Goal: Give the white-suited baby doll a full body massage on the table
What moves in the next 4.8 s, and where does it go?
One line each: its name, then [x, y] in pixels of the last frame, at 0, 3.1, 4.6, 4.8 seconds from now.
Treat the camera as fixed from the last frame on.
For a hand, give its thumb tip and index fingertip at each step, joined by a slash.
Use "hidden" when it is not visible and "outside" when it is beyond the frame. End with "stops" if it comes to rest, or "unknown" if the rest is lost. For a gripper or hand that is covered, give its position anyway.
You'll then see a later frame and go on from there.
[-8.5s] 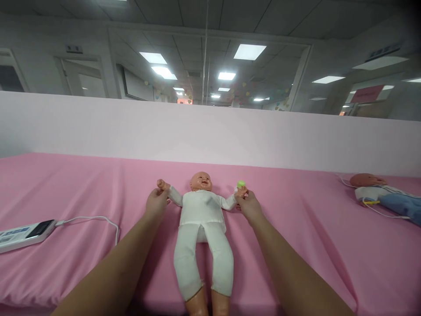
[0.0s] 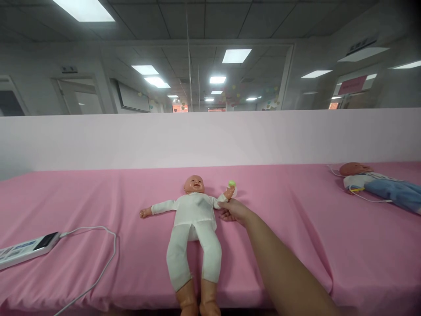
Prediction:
left hand: outside/[233, 301] [171, 194]/[179, 201] [190, 220]/[193, 211] [194, 225]/[196, 213]
right hand: [216, 203]/[219, 206] [207, 205]/[213, 212] [196, 221]/[197, 208] [194, 226]/[196, 213]

